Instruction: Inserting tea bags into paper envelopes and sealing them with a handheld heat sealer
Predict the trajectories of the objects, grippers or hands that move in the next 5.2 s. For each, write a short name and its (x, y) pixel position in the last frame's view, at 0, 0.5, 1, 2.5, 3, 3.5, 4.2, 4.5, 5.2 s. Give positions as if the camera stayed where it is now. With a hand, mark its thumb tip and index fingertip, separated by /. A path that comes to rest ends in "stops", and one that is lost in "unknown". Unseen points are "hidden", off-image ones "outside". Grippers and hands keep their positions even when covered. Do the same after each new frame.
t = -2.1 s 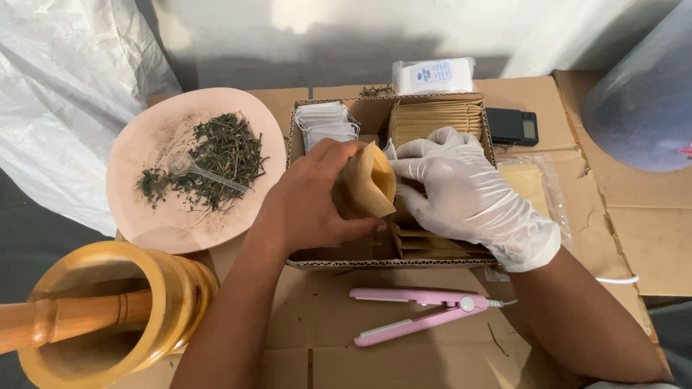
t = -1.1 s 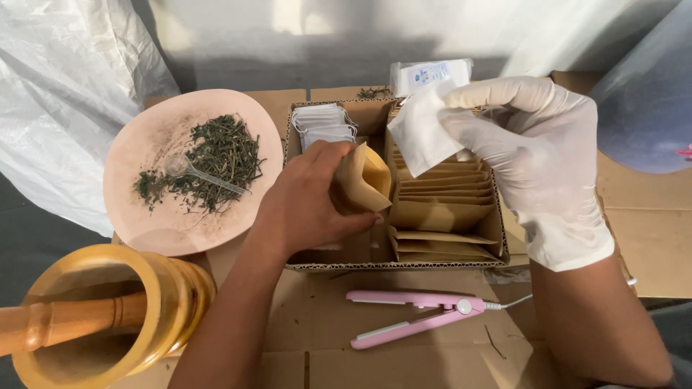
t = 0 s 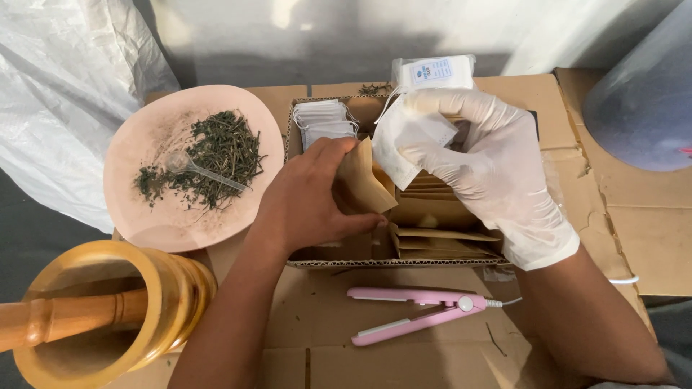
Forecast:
white tea bag: (410, 139) (409, 137) (406, 141) (398, 150) (398, 155) (393, 160) (390, 162) (386, 166) (381, 168)
right hand: (404, 145)/(410, 104) (415, 161)/(417, 112) (400, 158)/(412, 114) (398, 168)/(387, 147) (408, 179)/(407, 188) (401, 156)/(388, 143) (397, 162)/(389, 150) (385, 166)/(376, 153) (409, 161)/(392, 163)

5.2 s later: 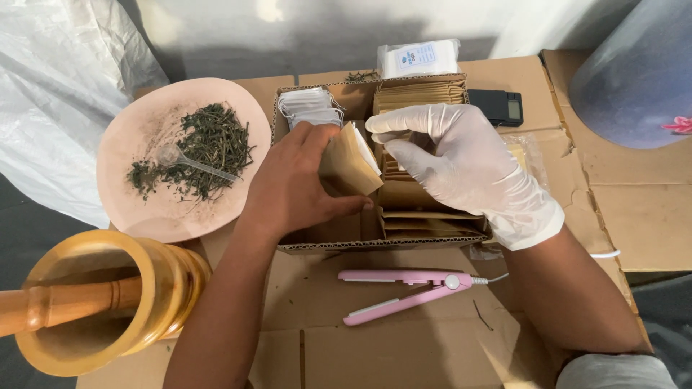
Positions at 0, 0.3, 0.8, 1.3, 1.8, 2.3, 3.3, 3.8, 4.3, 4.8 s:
right hand: (387, 140)/(371, 143) (388, 148)/(359, 140) (384, 166)/(346, 125) (390, 167)/(353, 118) (395, 171)/(343, 126) (374, 164)/(358, 130) (378, 152)/(359, 123) (399, 150)/(370, 117) (400, 141)/(372, 101) (394, 154)/(360, 134)

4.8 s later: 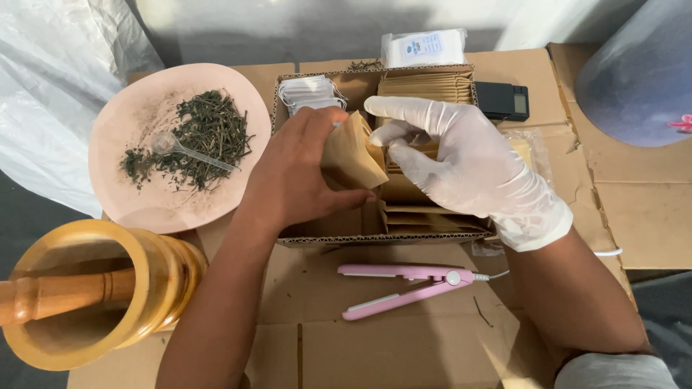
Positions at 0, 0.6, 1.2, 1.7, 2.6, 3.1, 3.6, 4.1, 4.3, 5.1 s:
brown paper envelope: (354, 152) (352, 153) (351, 155) (353, 155) (353, 156) (351, 158) (352, 157) (345, 162) (345, 175) (345, 173)
left hand: (369, 197)/(346, 117) (367, 197)/(345, 119) (367, 198)/(347, 123) (365, 198)/(345, 125) (365, 197)/(347, 124) (367, 199)/(343, 127) (367, 195)/(342, 126) (372, 187)/(336, 103) (341, 147)/(337, 131) (337, 143)/(323, 118)
right hand: (400, 146)/(365, 125) (399, 152)/(364, 118) (404, 149)/(365, 98) (410, 154)/(377, 78) (408, 176)/(376, 86) (409, 175)/(377, 82) (393, 167)/(371, 93) (385, 159)/(371, 93) (373, 164)/(361, 102) (383, 147)/(360, 104)

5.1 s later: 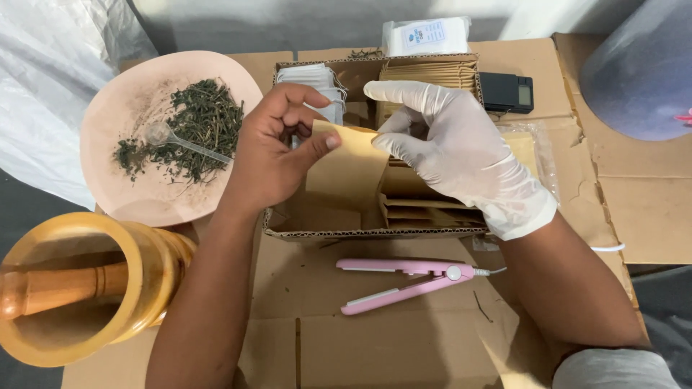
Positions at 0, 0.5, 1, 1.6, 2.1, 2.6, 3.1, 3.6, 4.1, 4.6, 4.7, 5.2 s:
brown paper envelope: (346, 165) (350, 160) (348, 156) (354, 149) (352, 149) (351, 151) (344, 142) (337, 149) stops
pink handheld heat sealer: (408, 278) (408, 278) (408, 278) (408, 278) (412, 277) (437, 303) (448, 115) (410, 122) (409, 124) (410, 126) stops
left hand: (338, 134)/(323, 107) (340, 140)/(333, 119) (337, 135)/(329, 123) (337, 142)/(331, 102) (337, 136)/(299, 73) (327, 141)/(307, 88) (311, 126)/(320, 109) (314, 136)/(324, 131) (333, 139)/(329, 136) (331, 129)/(326, 137) (332, 128)/(328, 135) (365, 160)/(355, 126)
right hand: (386, 138)/(362, 93) (393, 132)/(397, 142) (373, 142)/(370, 129) (421, 164)/(409, 125) (404, 309)/(393, 262) (432, 316)/(407, 277) (396, 167)/(403, 76) (369, 143)/(370, 100) (365, 148)/(372, 105) (364, 149)/(374, 103) (365, 150)/(374, 103) (369, 149)/(376, 109)

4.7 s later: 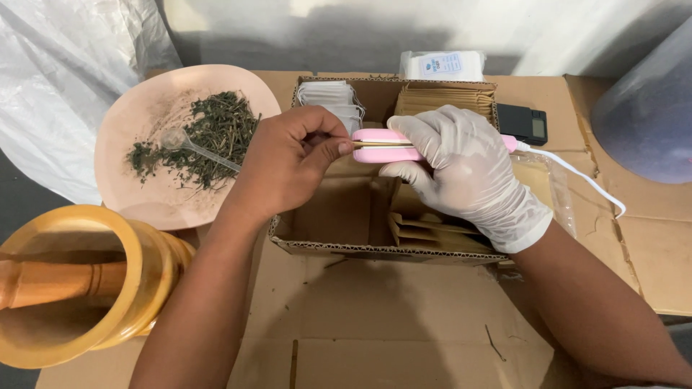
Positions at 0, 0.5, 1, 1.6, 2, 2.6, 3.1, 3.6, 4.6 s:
brown paper envelope: (358, 165) (359, 164) (355, 163) (354, 162) (356, 165) (361, 163) (360, 156) stops
left hand: (351, 142)/(347, 149) (384, 175)/(374, 141) (381, 156)/(366, 139) (385, 173)/(374, 147) (389, 189)/(380, 134) (390, 182)/(375, 134) (379, 161)/(375, 135) (373, 156)/(360, 116) (379, 163)/(369, 134)
right hand: (383, 166)/(396, 120) (387, 165)/(397, 125) (386, 159)/(395, 106) (395, 162)/(395, 137) (398, 158)/(396, 136) (396, 156)/(403, 139) (395, 154)/(403, 134) (398, 154)/(405, 132) (394, 155)/(406, 139)

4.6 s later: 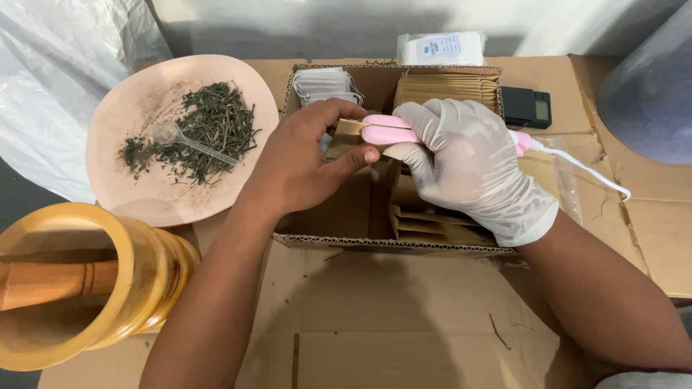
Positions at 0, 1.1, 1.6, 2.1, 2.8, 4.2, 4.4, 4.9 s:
brown paper envelope: (355, 139) (355, 143) (357, 142) (363, 147) (362, 160) (363, 159) (364, 152) (370, 158)
pink handheld heat sealer: (442, 136) (442, 137) (443, 137) (442, 136) (427, 133) (418, 120) (414, 116) (418, 126)
left hand: (376, 149)/(366, 120) (373, 155)/(365, 122) (362, 143)/(361, 118) (357, 134)/(357, 130) (350, 143)/(348, 140) (369, 136)/(354, 118) (361, 130)/(349, 111) (365, 135)/(350, 123)
right hand: (391, 141)/(405, 124) (397, 141)/(401, 121) (392, 144)/(398, 117) (390, 144)/(400, 117) (384, 152)/(386, 99) (378, 148)/(398, 81) (388, 134)/(423, 58) (433, 125)/(448, 49)

